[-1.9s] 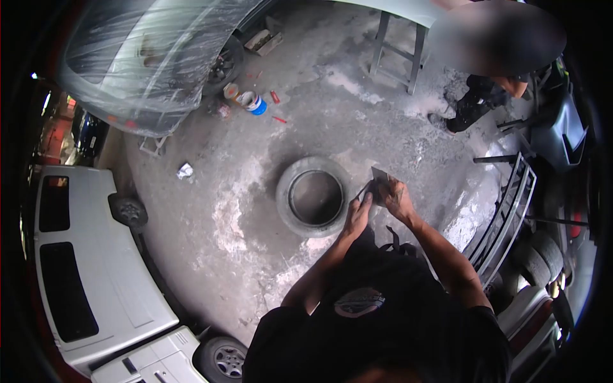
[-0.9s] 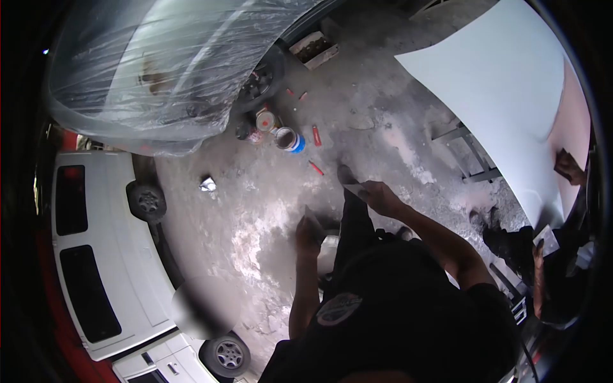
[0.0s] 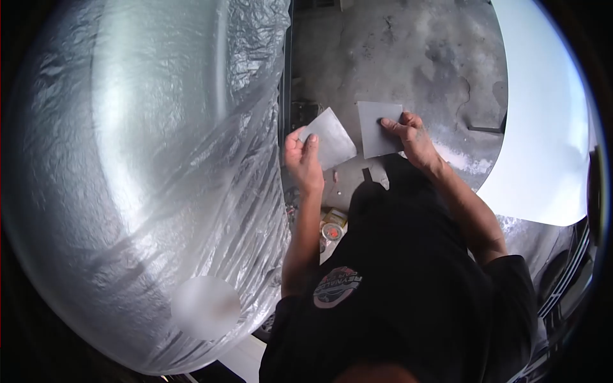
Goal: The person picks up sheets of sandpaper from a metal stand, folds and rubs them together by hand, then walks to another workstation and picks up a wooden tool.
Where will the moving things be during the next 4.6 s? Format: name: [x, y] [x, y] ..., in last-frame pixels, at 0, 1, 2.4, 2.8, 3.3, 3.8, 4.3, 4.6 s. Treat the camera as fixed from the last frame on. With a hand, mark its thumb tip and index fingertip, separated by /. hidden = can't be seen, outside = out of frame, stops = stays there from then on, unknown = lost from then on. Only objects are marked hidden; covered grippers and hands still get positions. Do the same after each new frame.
thin square metal sheet: [329, 139] outside hidden hidden hidden hidden hidden hidden
thin square metal sheet: [379, 128] outside hidden hidden hidden hidden hidden hidden
left hand: [314, 136]/[306, 129] outside unknown
right hand: [385, 120]/[381, 120] outside unknown

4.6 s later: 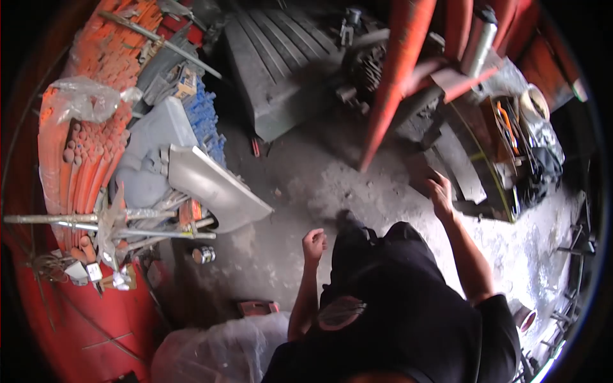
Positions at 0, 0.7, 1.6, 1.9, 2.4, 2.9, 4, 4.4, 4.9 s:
thin square metal sheet: [421, 174] hidden hidden hidden hidden hidden [438, 33] stops
light blue rag: hidden [358, 10] [358, 10] [358, 10] [358, 10] [358, 10] [354, 4] [362, 1] outside
crumpled blue-grey rag: hidden hidden [357, 22] [354, 14] [357, 20] [357, 18] [355, 9] stops
left hand: [323, 234]/[323, 230] [329, 80]/[323, 73] [351, 21]/[350, 22] [345, 18]/[346, 19] [345, 22]/[344, 23] [343, 23]/[340, 25] [349, 7]/[350, 6] [352, 16]/[353, 10] [346, 19]/[344, 18]
right hand: [428, 181]/[423, 178] [408, 117]/[409, 119] [339, 120]/[338, 130] [339, 117]/[338, 127] [328, 68]/[329, 75] [422, 19]/[424, 16] [439, 37]/[440, 32] [438, 35]/[439, 31] [427, 26]/[429, 24]

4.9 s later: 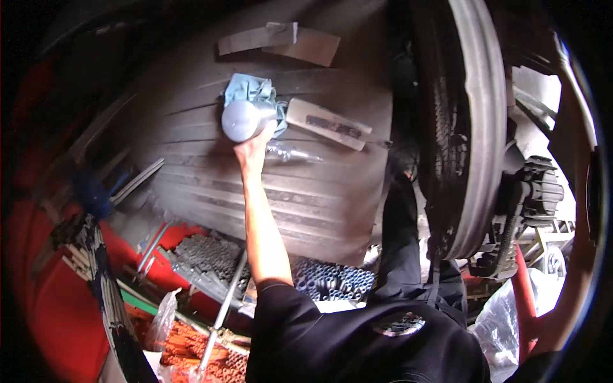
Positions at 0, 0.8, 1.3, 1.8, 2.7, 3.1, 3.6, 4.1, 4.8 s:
spray gun with silver cup: [248, 121] [232, 87] [227, 70] [256, 60] [261, 28] stops
pink rubber shoes: outside outside outside outside outside outside outside [170, 28] [257, 10]
flat wooden strip: [258, 38] [258, 38] [258, 38] [258, 38] [223, 20] outside stops
left hand: [269, 124]/[253, 116] [264, 92]/[247, 84] [254, 73]/[247, 71] [284, 66]/[250, 74] [282, 57]/[266, 43] outside outside [135, 73]/[129, 64] [191, 25]/[188, 15]

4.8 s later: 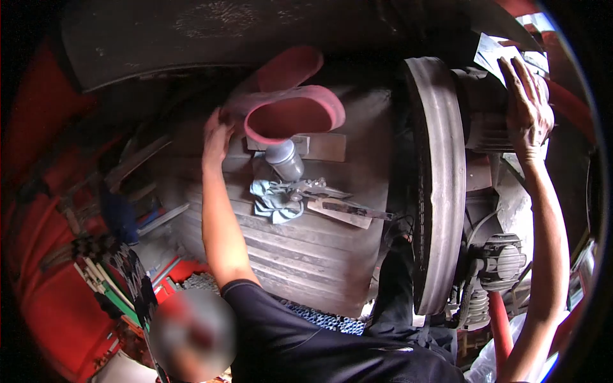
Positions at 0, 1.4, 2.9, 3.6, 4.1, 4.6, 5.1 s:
thin square metal sheet: [494, 57] hidden [508, 377] hidden hidden hidden hidden
left hand: [233, 116]/[230, 103] [367, 337]/[363, 321] [511, 381]/[512, 378] unknown
right hand: [523, 87]/[503, 59] [409, 342]/[412, 330] [507, 380]/[514, 371] unknown

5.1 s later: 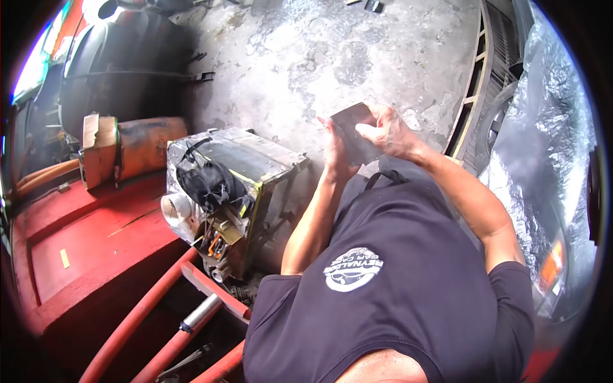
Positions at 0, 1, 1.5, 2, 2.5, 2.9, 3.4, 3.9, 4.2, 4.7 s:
thin square metal sheet: hidden hidden hidden hidden outside outside outside outside [314, 1] outside
thin square metal sheet: [357, 132] [344, 25] [308, 3] outside outside outside outside outside outside outside
left hand: [322, 117]/[360, 109] [317, 12]/[355, 17] outside/[332, 2] outside outside outside outside outside outside outside
right hand: [365, 124]/[358, 113] [350, 17]/[345, 8] outside outside outside outside outside outside outside outside

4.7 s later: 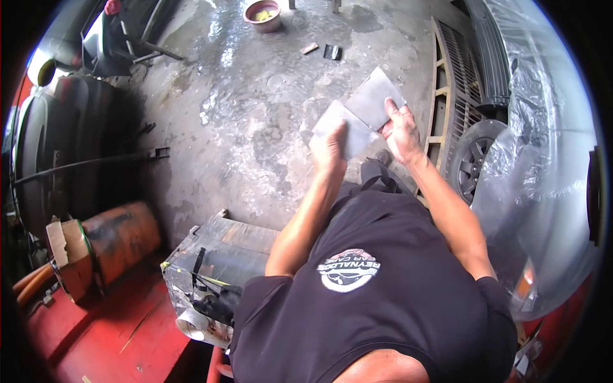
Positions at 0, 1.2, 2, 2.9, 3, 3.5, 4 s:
thin square metal sheet: [346, 129] [359, 114] [366, 137] [367, 124] [367, 121] [377, 98] [371, 102]
thin square metal sheet: [375, 99] [370, 151] [389, 103] [403, 116] [402, 114] [384, 144] [385, 146]
left hand: [339, 121]/[332, 116] [369, 113]/[369, 109] [366, 124]/[368, 119] [368, 114]/[361, 108] [367, 112]/[361, 108] [382, 94]/[376, 92] [376, 96]/[369, 94]
right hand: [387, 102]/[379, 99] [374, 140]/[372, 138] [408, 129]/[406, 107] [403, 121]/[397, 113] [403, 120]/[397, 111] [394, 124]/[390, 116] [389, 139]/[384, 125]

